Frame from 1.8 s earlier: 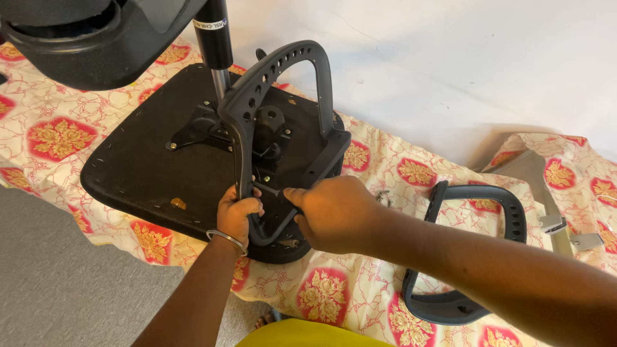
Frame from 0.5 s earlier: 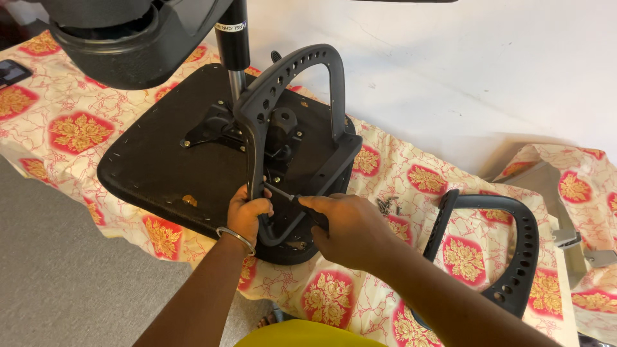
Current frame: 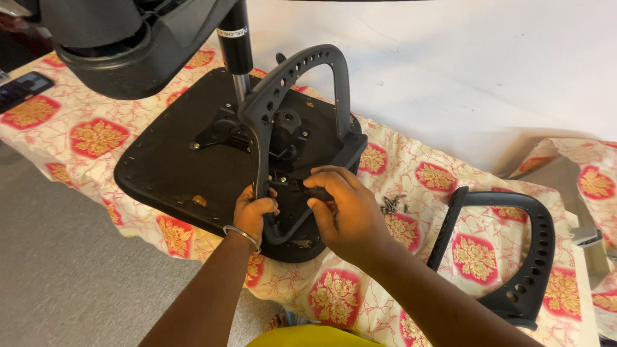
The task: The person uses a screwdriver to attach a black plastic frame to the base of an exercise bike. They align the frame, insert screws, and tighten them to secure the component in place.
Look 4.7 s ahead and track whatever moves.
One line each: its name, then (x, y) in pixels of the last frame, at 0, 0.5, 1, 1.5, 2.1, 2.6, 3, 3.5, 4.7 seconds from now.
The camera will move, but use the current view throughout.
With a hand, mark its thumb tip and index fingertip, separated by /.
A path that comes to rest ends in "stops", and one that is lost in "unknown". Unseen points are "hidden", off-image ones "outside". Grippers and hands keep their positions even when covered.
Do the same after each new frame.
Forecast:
black-handled screwdriver: (305, 191) (313, 191) (318, 190) (305, 181) (292, 181) (293, 182) (291, 194) (292, 193) (286, 193)
right hand: (312, 200)/(310, 180) (310, 204)/(321, 172) (329, 206)/(320, 179) (308, 195)/(316, 165) (301, 193)/(312, 170) (300, 199)/(303, 180) (288, 213)/(310, 185) (325, 215)/(297, 188) (308, 208)/(289, 189)

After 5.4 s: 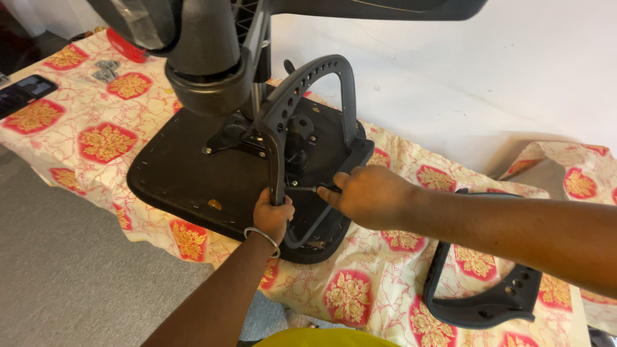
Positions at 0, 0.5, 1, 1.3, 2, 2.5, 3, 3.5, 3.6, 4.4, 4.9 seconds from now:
black-handled screwdriver: (323, 190) (326, 186) (322, 187) (328, 187) (321, 188) (320, 187) (320, 187) (322, 183) (322, 183) (336, 171) (337, 171)
right hand: (354, 206)/(323, 189) (342, 184)/(333, 178) (350, 203)/(322, 186) (339, 183)/(334, 183) (338, 207)/(327, 195) (335, 203)/(334, 197) (334, 199)/(322, 191) (327, 194)/(322, 179) (325, 196)/(320, 180) (326, 154)/(329, 149) (328, 158)/(332, 152)

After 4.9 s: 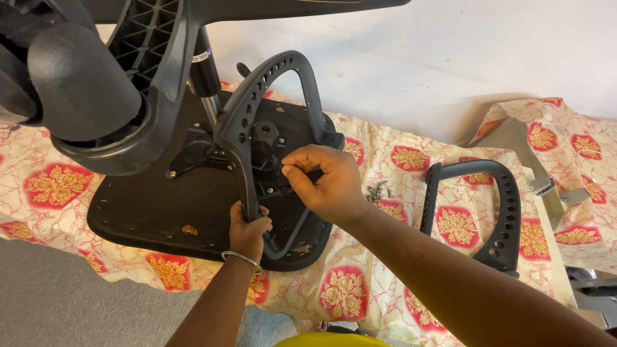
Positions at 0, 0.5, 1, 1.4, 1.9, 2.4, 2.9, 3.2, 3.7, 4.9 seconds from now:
black-handled screwdriver: (299, 181) (296, 180) (298, 183) (294, 196) (290, 205) (289, 203) (296, 197) (287, 198) stops
right hand: (286, 169)/(289, 162) (284, 168)/(287, 163) (294, 164)/(300, 157) (316, 212)/(294, 196) (315, 222)/(291, 200) (321, 212)/(293, 197) (329, 212)/(295, 196) (311, 213)/(288, 196) (305, 207)/(293, 192) (303, 210)/(284, 197)

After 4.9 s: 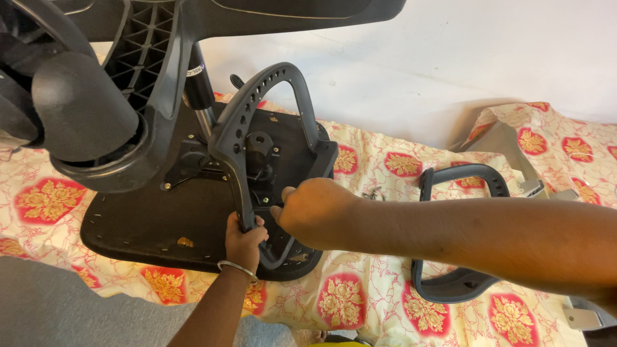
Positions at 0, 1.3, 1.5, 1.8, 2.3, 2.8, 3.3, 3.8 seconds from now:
black-handled screwdriver: (281, 208) (287, 213) (289, 211) (292, 204) (290, 196) (288, 219) (291, 200) (295, 206)
right hand: (298, 224)/(278, 211) (323, 222)/(307, 227) (318, 223)/(304, 227) (303, 217)/(290, 210) (304, 205)/(298, 178) (297, 231)/(290, 216) (303, 209)/(297, 185) (299, 223)/(309, 189)

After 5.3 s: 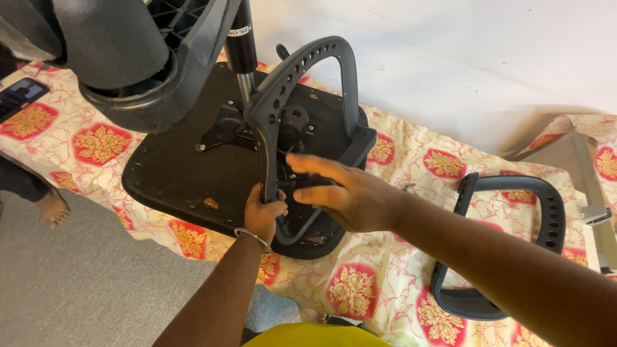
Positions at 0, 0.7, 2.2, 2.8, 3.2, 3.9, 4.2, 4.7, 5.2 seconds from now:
black-handled screwdriver: (304, 183) (316, 184) (308, 194) (310, 202) (308, 194) (309, 194) (311, 190) stops
right hand: (321, 202)/(308, 194) (328, 202)/(320, 177) (317, 218)/(318, 185) (312, 218)/(315, 199) (326, 212)/(311, 191) (324, 213)/(308, 200) (328, 206)/(312, 182) (327, 191)/(323, 188) (320, 195)/(315, 184)

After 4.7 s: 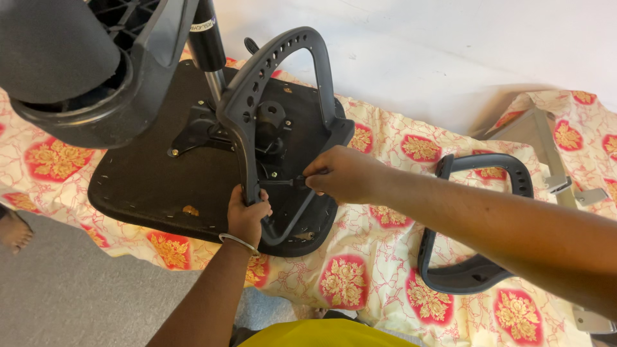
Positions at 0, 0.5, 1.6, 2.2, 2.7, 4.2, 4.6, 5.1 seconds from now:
black-handled screwdriver: (298, 181) (297, 185) (323, 209) (319, 217) (317, 223) (214, 218) (241, 217) (240, 215)
small dark screw: hidden hidden hidden hidden (384, 197) (294, 221) (281, 221) hidden
left hand: (265, 203)/(261, 192) (266, 204)/(261, 193) (344, 218)/(341, 220) (341, 222)/(334, 227) (338, 230)/(333, 234) (245, 208)/(231, 214) (270, 221)/(259, 215) (271, 219)/(253, 212)
right hand: (313, 186)/(308, 183) (306, 191)/(299, 179) (392, 205)/(395, 203) (386, 202)/(387, 203) (386, 202)/(388, 200) (301, 218)/(300, 214) (286, 219)/(281, 215) (279, 217)/(279, 204)

